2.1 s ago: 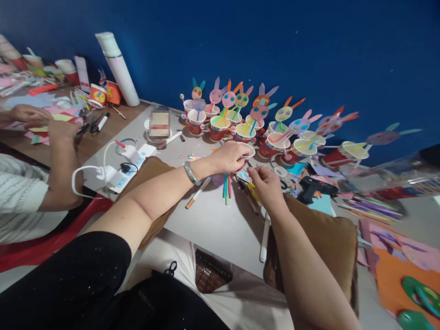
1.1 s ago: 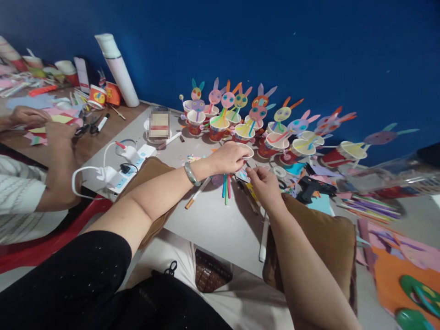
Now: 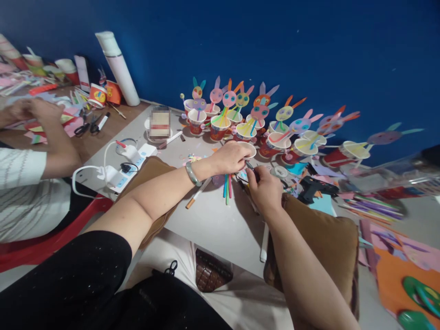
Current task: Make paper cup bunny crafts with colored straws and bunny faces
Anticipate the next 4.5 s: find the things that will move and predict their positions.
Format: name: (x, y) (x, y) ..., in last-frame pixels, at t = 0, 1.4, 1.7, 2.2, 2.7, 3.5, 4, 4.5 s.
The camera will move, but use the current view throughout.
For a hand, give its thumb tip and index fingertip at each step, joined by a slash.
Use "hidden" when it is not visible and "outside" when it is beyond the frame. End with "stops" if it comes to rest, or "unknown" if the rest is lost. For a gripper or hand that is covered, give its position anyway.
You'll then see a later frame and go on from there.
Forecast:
red paper cup: (245, 157) (251, 148) (255, 144) (252, 143) (251, 142) (249, 145) stops
dark-handled scissors: (252, 168) (259, 166) (264, 163) (263, 164) stops
left hand: (242, 159)/(243, 164) (247, 155)/(258, 149) (251, 159)/(253, 123) (254, 161)/(254, 138) (250, 159)/(251, 136) (252, 161)/(249, 140) (248, 160)/(248, 140) (247, 162)/(247, 142)
right hand: (247, 169)/(252, 177) (252, 163)/(255, 174) (260, 162)/(260, 172) (260, 162)/(258, 173) (258, 162)/(258, 171) (259, 165)/(260, 170) (260, 160)/(256, 172) (258, 166)/(258, 172)

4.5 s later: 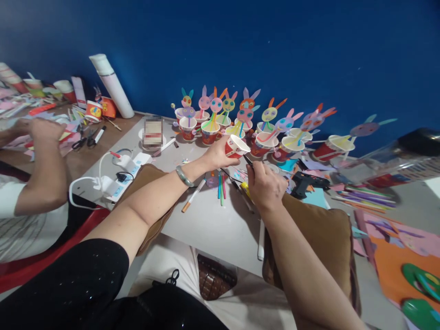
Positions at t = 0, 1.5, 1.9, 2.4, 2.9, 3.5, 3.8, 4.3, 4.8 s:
dark-handled scissors: (250, 162) (262, 160) (255, 164) (256, 159) (253, 159) (251, 159) (251, 159) (252, 159) (255, 167)
left hand: (237, 162)/(236, 143) (246, 145)/(246, 139) (241, 131)/(245, 135) (248, 135)/(244, 143) (248, 141)/(247, 138) (253, 153)/(247, 133) stops
right hand: (248, 165)/(249, 171) (254, 160)/(262, 172) (247, 163)/(255, 173) (249, 161)/(252, 171) (250, 160)/(251, 172) (252, 158)/(249, 173) (247, 161)/(251, 173) (248, 160)/(249, 173) (249, 163)/(253, 172)

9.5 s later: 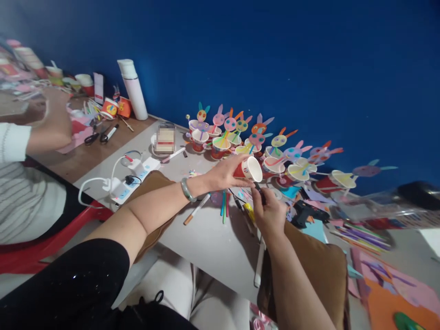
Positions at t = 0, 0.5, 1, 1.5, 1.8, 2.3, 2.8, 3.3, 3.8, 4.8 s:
red paper cup: (248, 171) (250, 168) (247, 168) (257, 181) (258, 180) (252, 182) (252, 182) (251, 181) stops
dark-handled scissors: (260, 191) (263, 192) (274, 186) (273, 189) (274, 189) (269, 192) (269, 190) (266, 191) stops
left hand: (259, 189)/(256, 160) (261, 184)/(254, 162) (258, 159)/(255, 162) (265, 167)/(267, 169) (263, 168)/(266, 161) (256, 171)/(259, 171) (254, 172)/(253, 175) (252, 171)/(251, 174) (250, 174)/(252, 174) (248, 174)/(248, 176)
right hand: (253, 189)/(256, 197) (255, 189)/(257, 196) (266, 188)/(269, 200) (254, 194)/(259, 191) (251, 193)/(259, 188) (245, 193)/(255, 190) (245, 193)/(259, 195) stops

